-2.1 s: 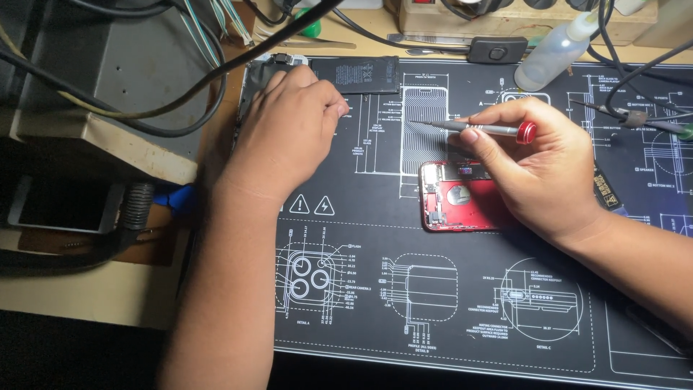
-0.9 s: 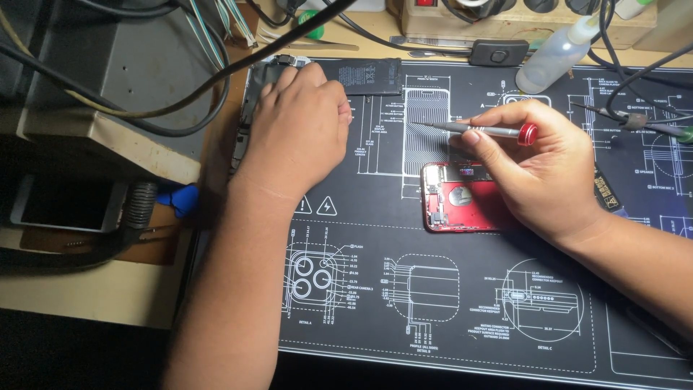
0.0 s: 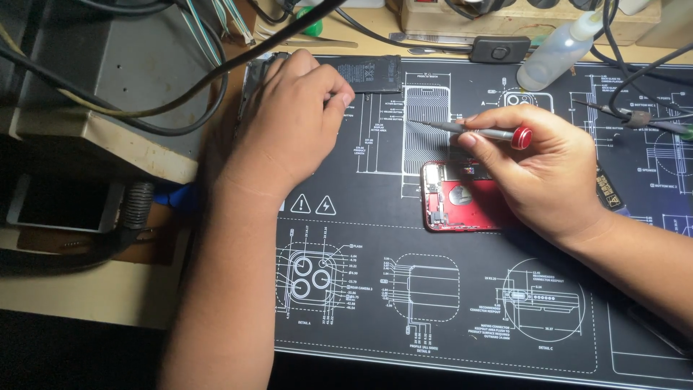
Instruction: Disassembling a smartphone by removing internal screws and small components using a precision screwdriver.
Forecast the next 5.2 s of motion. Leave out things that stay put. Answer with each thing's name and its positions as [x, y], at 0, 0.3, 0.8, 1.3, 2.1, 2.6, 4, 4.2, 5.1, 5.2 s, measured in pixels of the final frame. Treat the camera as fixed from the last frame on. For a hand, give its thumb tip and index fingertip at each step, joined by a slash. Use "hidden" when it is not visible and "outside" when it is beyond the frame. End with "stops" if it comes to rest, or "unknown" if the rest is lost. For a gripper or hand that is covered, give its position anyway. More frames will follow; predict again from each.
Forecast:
red-capped precision screwdriver: [476, 130] [469, 134] [481, 130] [497, 118] [489, 121] [484, 125] [480, 130] stops
left hand: [345, 98]/[345, 102] [393, 131]/[396, 118] [398, 125]/[388, 124] [320, 103]/[324, 108] [320, 103]/[330, 106] [380, 121]/[384, 105] [313, 101]/[319, 100] [314, 104]/[320, 98] [312, 96]/[314, 107] [312, 95]/[314, 106]
right hand: [467, 138]/[471, 129] [461, 143]/[465, 131] [467, 136]/[474, 126] [486, 121]/[498, 117] [478, 124]/[488, 119] [474, 126]/[484, 122] [470, 134]/[479, 126] stops

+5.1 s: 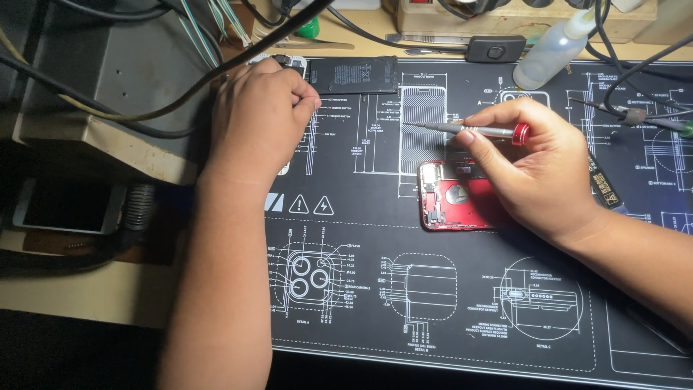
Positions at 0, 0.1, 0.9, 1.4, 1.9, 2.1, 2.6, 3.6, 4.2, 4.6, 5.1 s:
red-capped precision screwdriver: [473, 129] [473, 129] [497, 117] [494, 119] [489, 120] stops
left hand: [309, 97]/[311, 108] [309, 97]/[311, 107] [427, 208]/[436, 211] [431, 218]/[424, 224] [439, 217]/[426, 219] [438, 217]/[428, 216] [435, 213]/[423, 213] [439, 218]/[425, 216] [412, 204]/[425, 217] [416, 204]/[425, 215] [436, 218]/[426, 217]
right hand: [464, 134]/[471, 126] [465, 134]/[472, 126] [489, 119]/[504, 116] [482, 121]/[497, 119] [479, 123]/[493, 119] [480, 124]/[491, 119] [479, 124]/[491, 120] stops

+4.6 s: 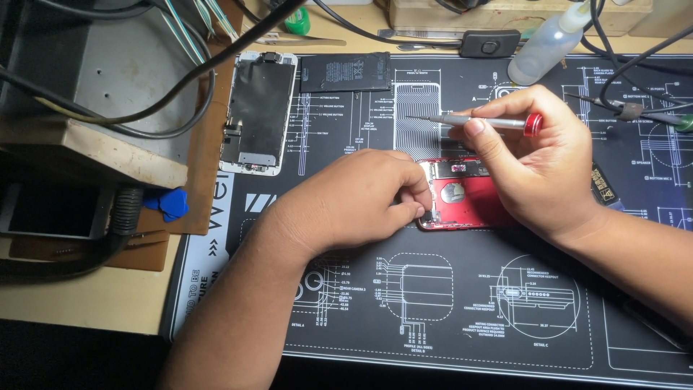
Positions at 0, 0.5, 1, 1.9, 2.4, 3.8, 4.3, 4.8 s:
small black phone component: [427, 216] hidden hidden [428, 217] [414, 233] [345, 122] [331, 119] [318, 116]
left hand: [410, 204]/[420, 214] [431, 217]/[421, 217] [426, 207]/[415, 214] [422, 208]/[417, 216] [404, 216]/[422, 215] [343, 134]/[345, 125] [297, 112]/[294, 107] [302, 110]/[302, 114]

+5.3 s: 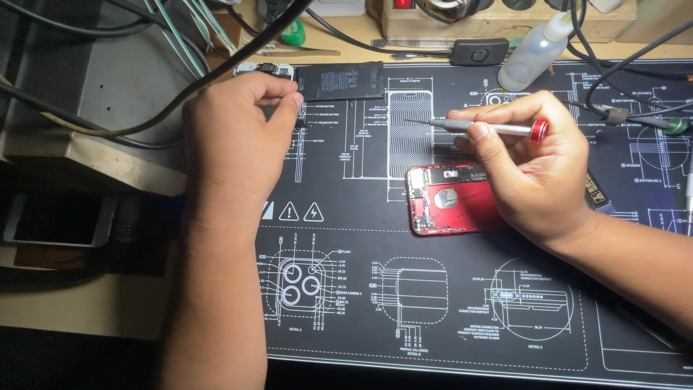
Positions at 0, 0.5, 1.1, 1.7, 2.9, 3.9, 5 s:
red-capped precision screwdriver: [487, 127] [514, 161] [456, 200] [454, 195] [447, 210] [446, 202] [487, 183]
left hand: [293, 98]/[295, 93] [406, 226]/[417, 175] [411, 230]/[418, 172] [411, 229]/[418, 172] [413, 222]/[423, 165] [388, 206]/[401, 183] [410, 201]/[414, 204]
right hand: [475, 128]/[490, 126] [499, 174]/[609, 111] [452, 213]/[474, 184] [450, 212]/[476, 168] [446, 222]/[460, 198] [446, 217]/[462, 182] [474, 200]/[547, 167]

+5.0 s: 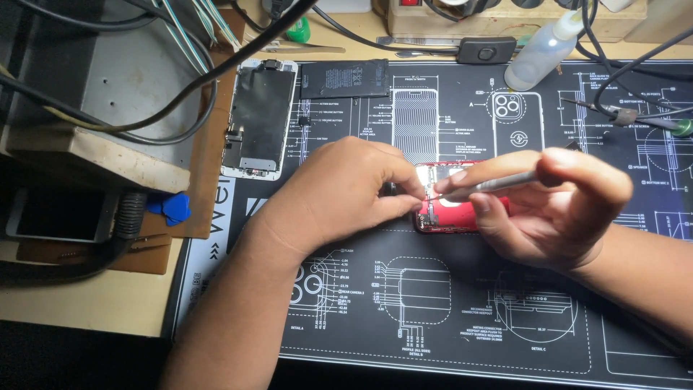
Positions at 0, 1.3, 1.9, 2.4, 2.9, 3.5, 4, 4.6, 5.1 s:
red-capped precision screwdriver: [492, 184] [486, 166] [485, 166] [492, 166] [519, 167] [504, 176] [480, 143] [498, 131] [505, 136]
left hand: [413, 201]/[417, 205] [299, 134]/[298, 138] [288, 120]/[288, 129] [293, 94]/[294, 98] [388, 177]/[386, 137] [423, 243]/[427, 166] stops
right hand: [478, 201]/[553, 168] [474, 177]/[547, 132] [474, 177]/[544, 129] [479, 176]/[558, 140] [507, 175]/[596, 148] [488, 184]/[556, 145] [492, 154]/[482, 139] [508, 141]/[503, 145] [593, 151]/[597, 159]

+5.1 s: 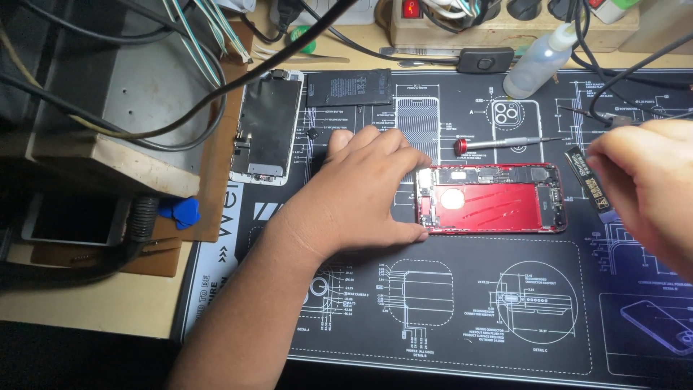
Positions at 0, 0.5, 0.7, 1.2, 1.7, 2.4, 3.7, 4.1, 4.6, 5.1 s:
green-capped precision screwdriver: hidden hidden hidden [579, 186] [518, 155] [472, 198] [451, 212] [453, 220] [455, 209] [452, 214]
left hand: [428, 240]/[429, 166] [424, 235]/[426, 169] [425, 231]/[429, 167] [427, 231]/[431, 165] [430, 235]/[431, 162] [427, 232]/[429, 166] [424, 227]/[433, 168] [426, 213]/[457, 186] [454, 219]/[443, 218] [447, 227]/[443, 220]
right hand: [592, 157]/[596, 164] [673, 171]/[675, 127] [641, 129]/[633, 114] [591, 204]/[599, 205] [535, 138]/[510, 126] [454, 217]/[498, 172] [442, 227]/[468, 198] [461, 238]/[472, 218] [464, 219]/[471, 196] [457, 228]/[472, 209]

